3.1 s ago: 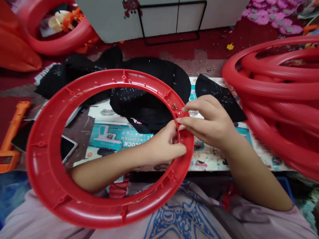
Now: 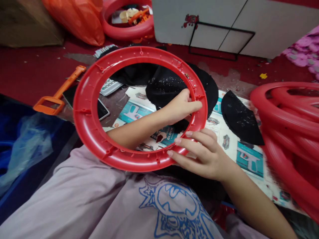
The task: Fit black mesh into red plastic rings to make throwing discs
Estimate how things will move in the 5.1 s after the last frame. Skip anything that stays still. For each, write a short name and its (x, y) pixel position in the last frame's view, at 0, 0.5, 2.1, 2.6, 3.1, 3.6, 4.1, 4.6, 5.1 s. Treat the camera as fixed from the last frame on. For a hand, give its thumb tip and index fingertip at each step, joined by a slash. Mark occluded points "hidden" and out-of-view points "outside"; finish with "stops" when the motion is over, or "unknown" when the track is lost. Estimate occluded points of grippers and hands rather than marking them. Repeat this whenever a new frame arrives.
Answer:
red plastic ring: (141, 108) (166, 110) (196, 123) (196, 123) (196, 123) (192, 128) (203, 139) (203, 139) (197, 146)
black mesh disc with white logo: (240, 119) (240, 119) outside (251, 190) (239, 228) (228, 175) (274, 177) (248, 153) (203, 125)
left hand: (201, 108)/(202, 101) (210, 116)/(214, 119) (181, 147)/(175, 133) (228, 213)/(239, 162) (187, 176)/(228, 183) (170, 102)/(169, 88) (210, 181)/(235, 135) (234, 114)/(211, 122) (201, 89)/(193, 93)
right hand: (179, 154)/(172, 155) (204, 154)/(195, 152) unknown

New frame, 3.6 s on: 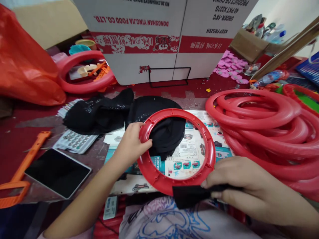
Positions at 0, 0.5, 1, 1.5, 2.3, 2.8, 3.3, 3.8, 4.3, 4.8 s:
red plastic ring: (175, 152) (186, 160) (186, 160) (185, 165) (187, 167) stops
black mesh disc with white logo: (199, 195) (220, 187) (210, 168) (184, 146) (183, 149) stops
left hand: (150, 138)/(146, 126) (194, 201)/(196, 163) (192, 147)/(183, 153) (171, 120)/(166, 124) (168, 126)/(166, 131) (167, 127)/(165, 131) (168, 126)/(167, 129) (172, 129)/(175, 128) (172, 128)/(177, 126) (172, 131)/(176, 124)
right hand: (211, 192)/(202, 199) (223, 196)/(222, 204) (222, 148)/(215, 142) (188, 128)/(174, 128) (182, 136)/(170, 129) (183, 133)/(173, 128) (183, 134)/(174, 128) (187, 126)/(179, 128) (184, 125)/(179, 126) (186, 130)/(181, 129)

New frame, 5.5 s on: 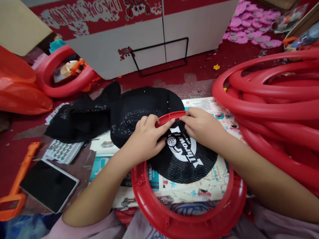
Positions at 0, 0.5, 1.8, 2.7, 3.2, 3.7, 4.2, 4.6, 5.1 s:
red plastic ring: (189, 175) (189, 177) (182, 178) (177, 180) (177, 179) (176, 179) (175, 180) (173, 174) (176, 179)
black mesh disc with white logo: (183, 151) (182, 152) (177, 152) (170, 155) (170, 155) (170, 154) (169, 155) (166, 153) (165, 156)
left hand: (164, 137)/(173, 120) (170, 135)/(169, 117) (166, 136)/(174, 121) (163, 131)/(168, 120) (163, 133)/(171, 120) (164, 134)/(170, 121) (161, 131)/(167, 121) (151, 127)/(158, 114) (164, 123)/(163, 116)
right hand: (186, 122)/(182, 124) (186, 131)/(181, 129) (185, 123)/(180, 122) (181, 129)/(176, 128) (181, 126)/(175, 124) (178, 126)/(175, 124) (178, 131)/(177, 131) (180, 131)/(177, 131) (182, 129)/(174, 128)

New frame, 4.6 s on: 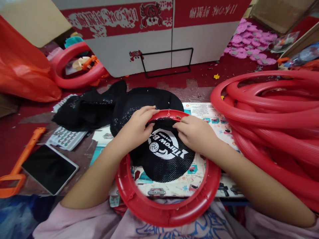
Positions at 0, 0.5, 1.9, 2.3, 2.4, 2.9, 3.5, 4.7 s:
red plastic ring: (168, 168) (170, 173) (170, 172) (169, 171) (173, 168) (178, 174) stops
left hand: (152, 123)/(160, 112) (164, 121)/(164, 115) (168, 119)/(166, 122) (167, 121)/(166, 117) (164, 121)/(164, 116) (171, 121)/(169, 123) (170, 119)/(168, 124) (169, 120)/(166, 123)
right hand: (178, 129)/(175, 129) (179, 127)/(173, 126) (180, 127)/(175, 124) (184, 132)/(177, 131) (184, 129)/(176, 126) (182, 126)/(174, 124) (181, 124)/(176, 123) (184, 125)/(180, 123)

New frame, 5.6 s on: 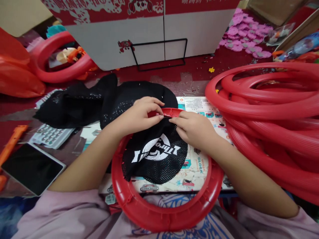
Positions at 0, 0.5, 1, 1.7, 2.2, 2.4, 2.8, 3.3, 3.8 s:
left hand: (162, 116)/(162, 117) (164, 114)/(163, 117) (165, 113)/(161, 118) (164, 114)/(162, 113) (157, 119)/(154, 107) (162, 118)/(159, 113) (164, 118)/(162, 121) (164, 115)/(160, 119) (165, 114)/(161, 118)
right hand: (177, 124)/(171, 123) (178, 121)/(170, 118) (177, 120)/(170, 116) (178, 124)/(173, 122) (181, 126)/(175, 126) (179, 125)/(171, 124) (178, 123)/(172, 121) (176, 122)/(172, 119) (177, 120)/(175, 119)

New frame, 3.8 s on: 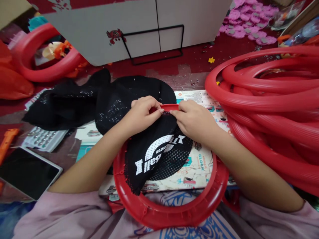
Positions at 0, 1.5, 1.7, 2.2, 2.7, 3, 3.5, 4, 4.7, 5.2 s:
red plastic ring: (171, 167) (170, 165) (169, 160) (173, 166) (173, 165) (172, 165) (172, 167) stops
black mesh disc with white logo: (158, 151) (155, 151) (156, 148) (156, 156) (157, 155) (157, 155) (157, 155) (156, 156) (156, 159) (156, 159)
left hand: (162, 110)/(158, 114) (159, 118)/(158, 106) (154, 114)/(153, 101) (164, 114)/(165, 116) (162, 111)/(160, 116) (162, 110)/(160, 115) (162, 111)/(161, 114) (156, 116)/(165, 102) (169, 112)/(166, 114) (169, 111)/(166, 114)
right hand: (175, 116)/(173, 115) (181, 131)/(180, 134) (181, 123)/(176, 122) (178, 119)/(171, 118) (177, 117)/(169, 115) (176, 117)/(169, 114) (176, 115)/(171, 114) (183, 126)/(177, 122) (182, 118)/(175, 117) (182, 118)/(179, 118)

